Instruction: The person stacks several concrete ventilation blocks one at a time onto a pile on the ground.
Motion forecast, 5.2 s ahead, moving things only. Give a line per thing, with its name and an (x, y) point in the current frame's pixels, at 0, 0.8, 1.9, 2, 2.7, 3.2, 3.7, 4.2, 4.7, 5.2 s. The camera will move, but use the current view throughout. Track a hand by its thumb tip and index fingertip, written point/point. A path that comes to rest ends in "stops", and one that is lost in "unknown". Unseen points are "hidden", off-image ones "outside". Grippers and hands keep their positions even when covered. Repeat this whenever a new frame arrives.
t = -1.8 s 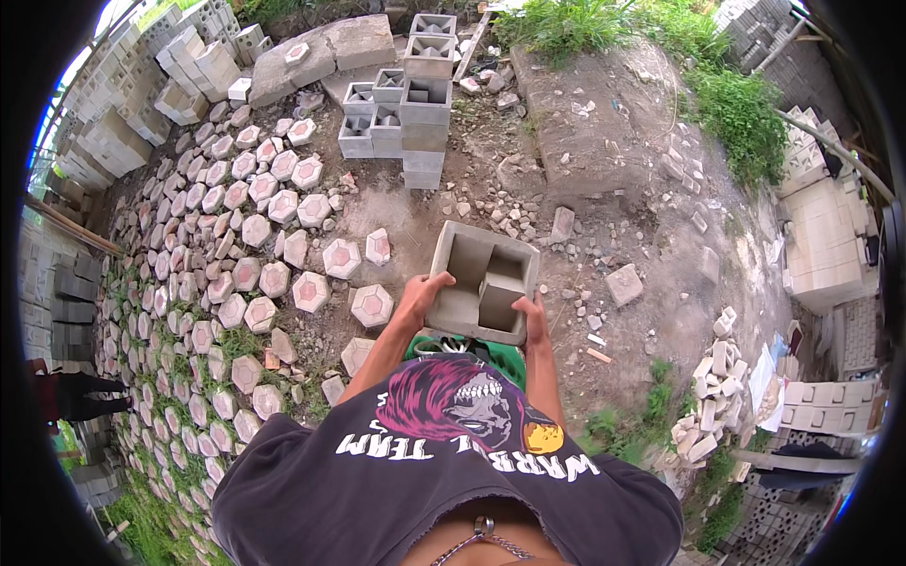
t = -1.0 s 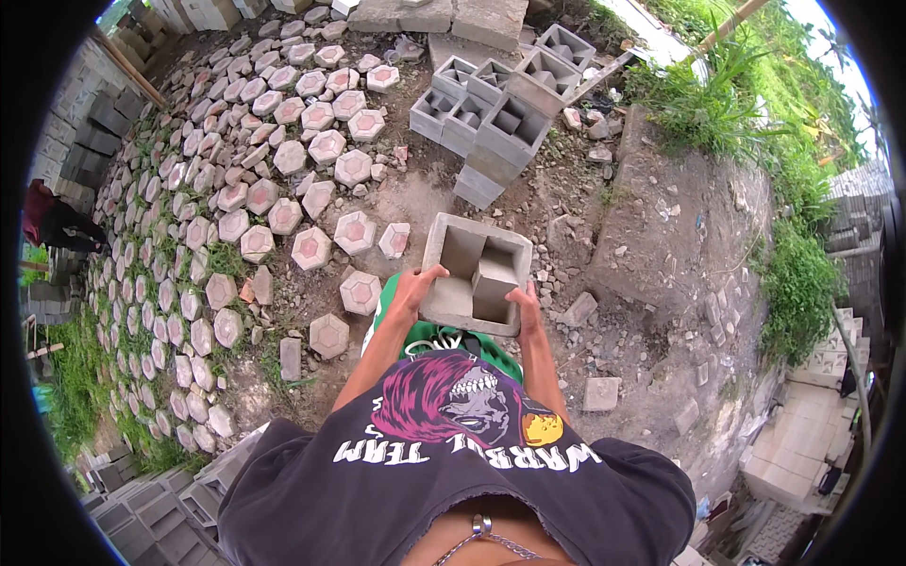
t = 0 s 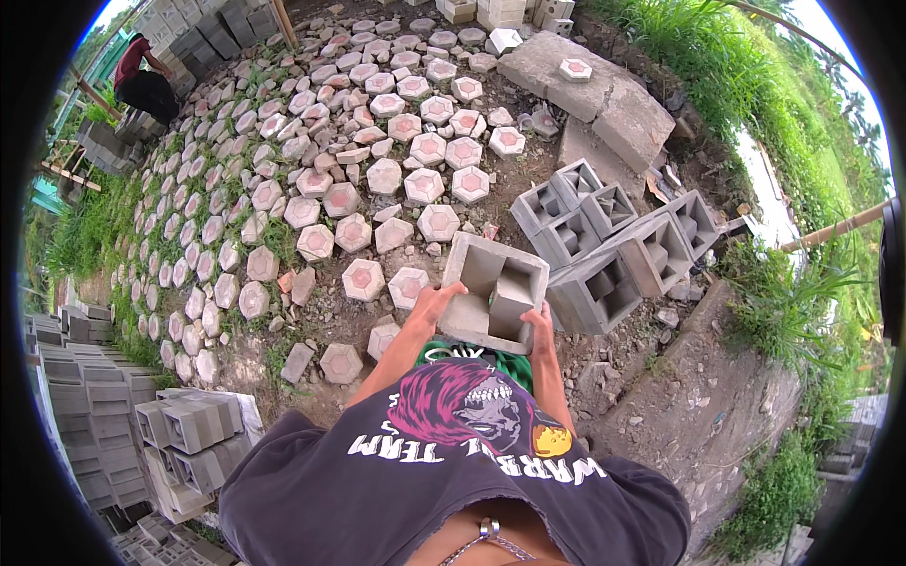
pale concrete ventilation block with square pattern: (493, 291) (560, 179) (611, 142) (619, 143) (615, 180) (624, 195) (631, 189) (627, 197) stops
left hand: (465, 290)/(457, 292) (524, 187)/(515, 201) (582, 143)/(570, 155) (588, 144)/(578, 153) (582, 183)/(576, 183) (597, 198)/(592, 197) (605, 198)/(596, 199) (604, 194)/(594, 203) (607, 193)/(599, 205) (586, 205)/(573, 210)
right hand: (523, 317)/(529, 294) (578, 216)/(577, 206) (599, 191)/(608, 202) (605, 191)/(612, 203) (601, 219)/(609, 225) (620, 228)/(627, 229) (621, 218)/(623, 224) (607, 221)/(603, 225) (611, 220)/(608, 221) (590, 212)/(582, 220)

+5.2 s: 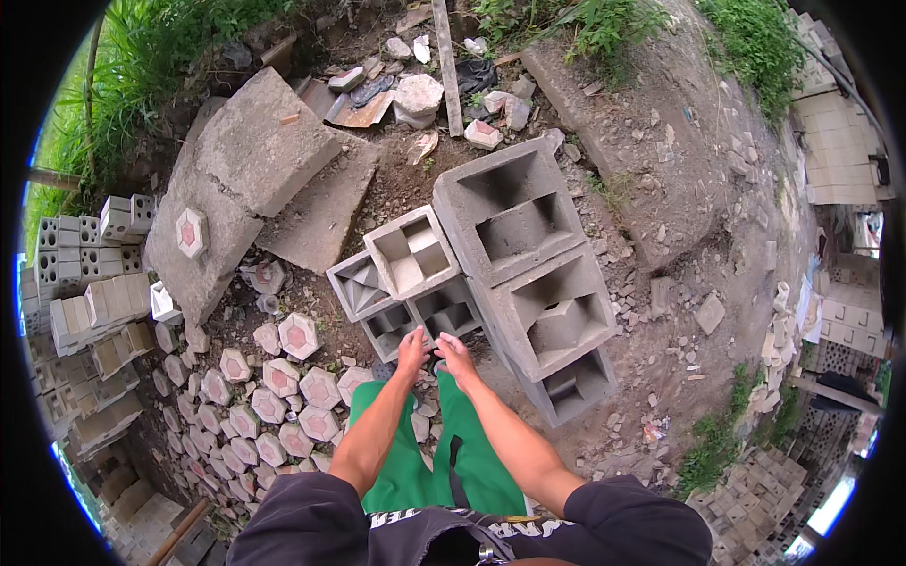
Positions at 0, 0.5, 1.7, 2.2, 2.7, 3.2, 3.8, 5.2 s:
left hand: (418, 325)/(420, 330) (440, 386)/(437, 416) (628, 500)/(627, 493) (658, 511)/(662, 504) (668, 518)/(670, 513) (654, 541)/(657, 537) outside outside
right hand: (437, 338)/(440, 332) (476, 409)/(476, 396) (608, 531)/(607, 522) (627, 544)/(623, 537) (643, 541)/(639, 536) (629, 561)/(624, 562) outside outside

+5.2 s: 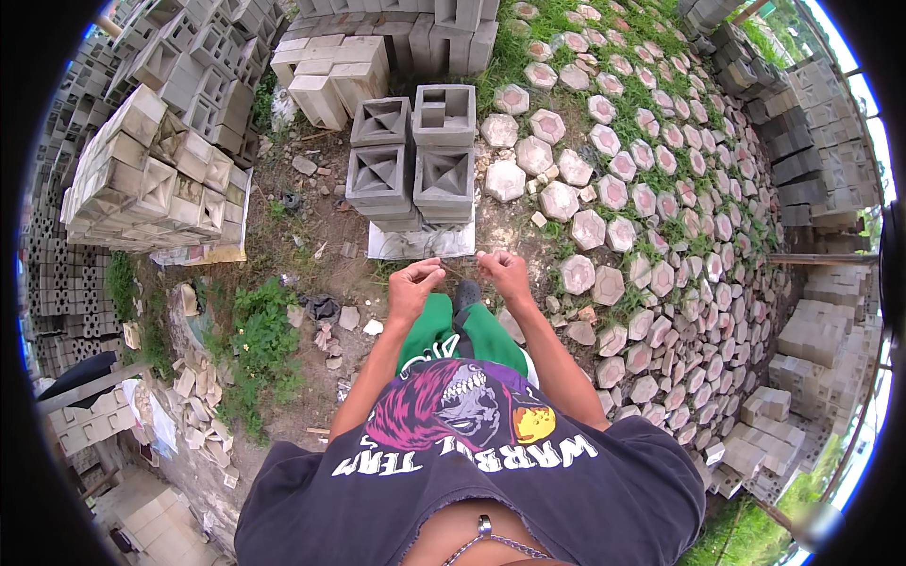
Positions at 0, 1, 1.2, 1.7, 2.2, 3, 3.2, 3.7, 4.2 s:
gray concrete ventilation block with triangular pattern: (444, 178) (444, 178) (445, 181) (444, 187) (444, 191) (447, 196) (448, 198) (460, 223) (471, 206)
left hand: (441, 273)/(439, 265) (427, 197)/(412, 192) (429, 192)/(412, 191) (426, 190)/(420, 192) (425, 200)/(419, 203) (414, 195)/(421, 204) (414, 198)/(420, 207) (422, 222)/(431, 230) (405, 204)/(438, 212)
right hand: (479, 254)/(487, 271) (469, 194)/(487, 193) (460, 185)/(481, 184) (457, 188)/(472, 182) (465, 198)/(476, 185) (465, 187)/(478, 188) (466, 192)/(476, 188) (484, 223)/(484, 219) (498, 196)/(499, 192)

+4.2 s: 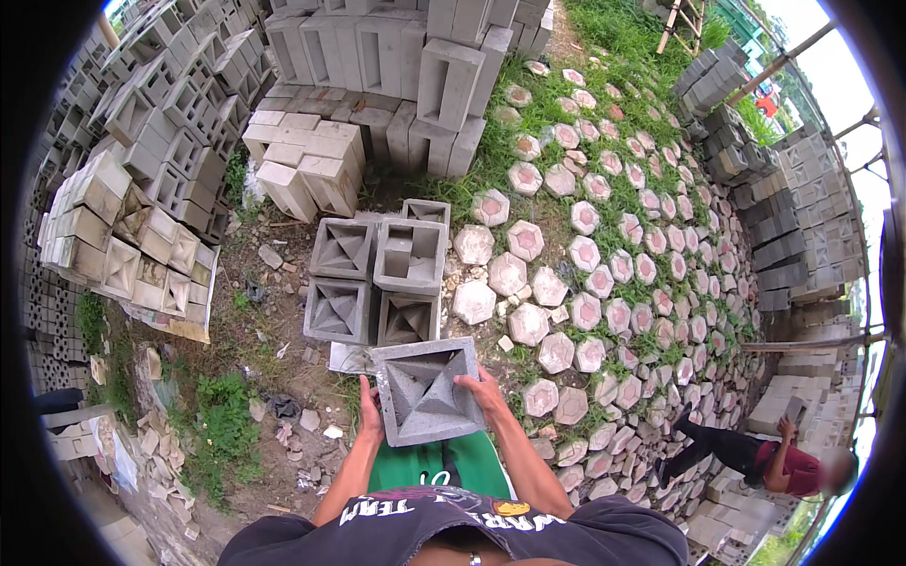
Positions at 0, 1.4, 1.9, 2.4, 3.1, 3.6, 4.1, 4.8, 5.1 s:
gray concrete ventilation block with triangular pattern: (428, 391) (300, 515) (294, 548) outside outside outside outside outside outside
left hand: (360, 379)/(395, 382) (296, 551)/(294, 524) outside/(307, 560) outside outside outside outside outside outside
right hand: (457, 382)/(460, 367) (275, 469)/(280, 477) (249, 521)/(268, 520) outside outside outside outside outside outside

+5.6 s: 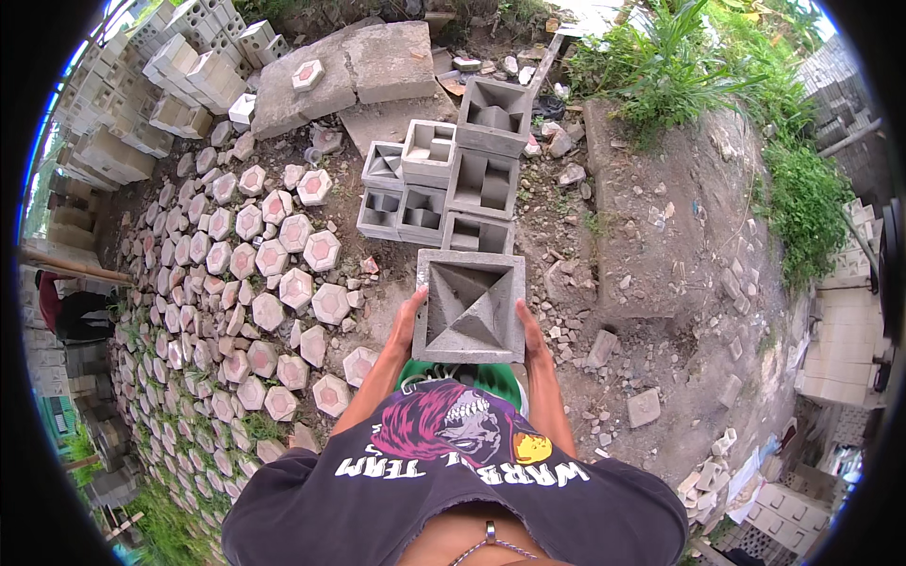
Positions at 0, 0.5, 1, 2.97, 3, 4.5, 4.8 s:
gray concrete ventilation block with triangular pattern: (470, 306) (438, 214) (384, 144) (427, 117) (428, 117) (435, 129) (435, 129)
left hand: (421, 287)/(444, 294) (404, 231)/(411, 243) (364, 196)/(365, 200) (414, 146)/(415, 149) (415, 146)/(416, 149) (433, 300)/(422, 306) (442, 314)/(440, 305)
right hand: (522, 298)/(501, 297) (476, 240)/(473, 242) (417, 191)/(431, 193) (431, 160)/(439, 167) (432, 160)/(440, 167) (450, 324)/(450, 331) (449, 336)/(445, 342)

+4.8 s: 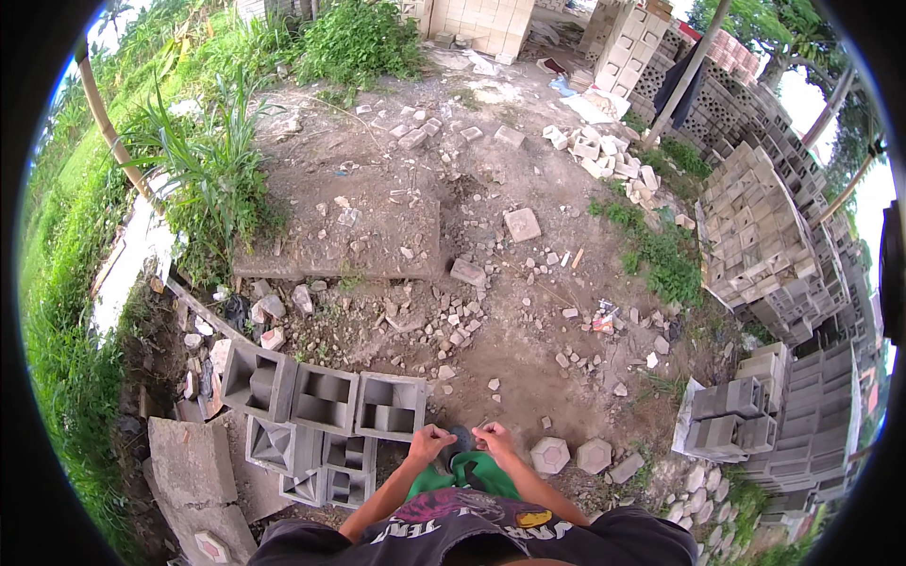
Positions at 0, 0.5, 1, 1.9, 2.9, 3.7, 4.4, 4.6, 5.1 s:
left hand: (455, 438)/(447, 441) (490, 426)/(476, 425) (549, 395)/(540, 394) (661, 339)/(659, 343) (737, 366)/(733, 372) (776, 362)/(771, 385) (790, 395)/(783, 406) (793, 399)/(787, 407) (793, 408)/(791, 408)
right hand: (475, 429)/(480, 432) (518, 422)/(518, 435) (579, 404)/(571, 409) (661, 360)/(650, 361) (736, 390)/(729, 393) (767, 400)/(765, 402) (787, 422)/(785, 420) (792, 424)/(788, 423) (793, 432)/(790, 429)

